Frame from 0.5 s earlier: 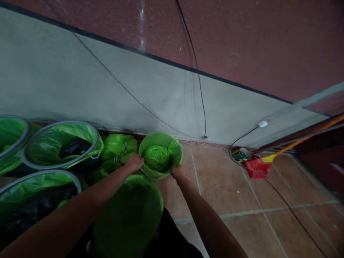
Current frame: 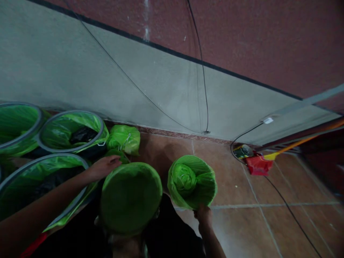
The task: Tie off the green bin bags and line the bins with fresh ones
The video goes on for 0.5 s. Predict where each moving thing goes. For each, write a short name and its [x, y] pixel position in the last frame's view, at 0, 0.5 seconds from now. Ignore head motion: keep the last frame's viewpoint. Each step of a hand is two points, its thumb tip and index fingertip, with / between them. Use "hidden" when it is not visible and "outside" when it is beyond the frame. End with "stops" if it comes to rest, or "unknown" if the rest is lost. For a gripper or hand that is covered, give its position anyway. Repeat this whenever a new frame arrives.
right hand: [199, 202]/[196, 209] [179, 195]/[178, 206]

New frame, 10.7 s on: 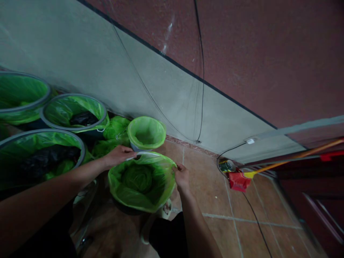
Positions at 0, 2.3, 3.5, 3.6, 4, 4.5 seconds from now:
left hand: [139, 154]/[135, 160] [128, 144]/[128, 141] [150, 145]/[152, 137] [146, 142]/[147, 137] [161, 167]/[154, 175] [159, 153]/[156, 159]

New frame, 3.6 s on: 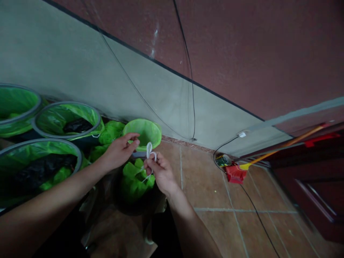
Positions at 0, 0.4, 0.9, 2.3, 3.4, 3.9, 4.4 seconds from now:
green drawstring bag with rubbish: [137, 181] [141, 184] [144, 180] [139, 183] [140, 185] [138, 184] [138, 181]
left hand: [141, 144]/[143, 139] [157, 166]/[152, 175] [155, 153]/[153, 160] [156, 161]/[150, 168] [151, 165]/[151, 168] [148, 163]/[145, 167] [138, 168]/[132, 171]
right hand: [146, 160]/[150, 162] [172, 149]/[176, 152] unknown

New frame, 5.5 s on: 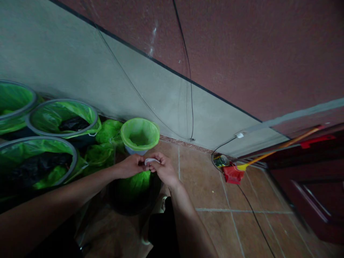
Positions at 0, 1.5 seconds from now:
left hand: [152, 170]/[148, 172] [146, 165]/[149, 165]
right hand: [149, 162]/[150, 159] [147, 168]/[142, 168]

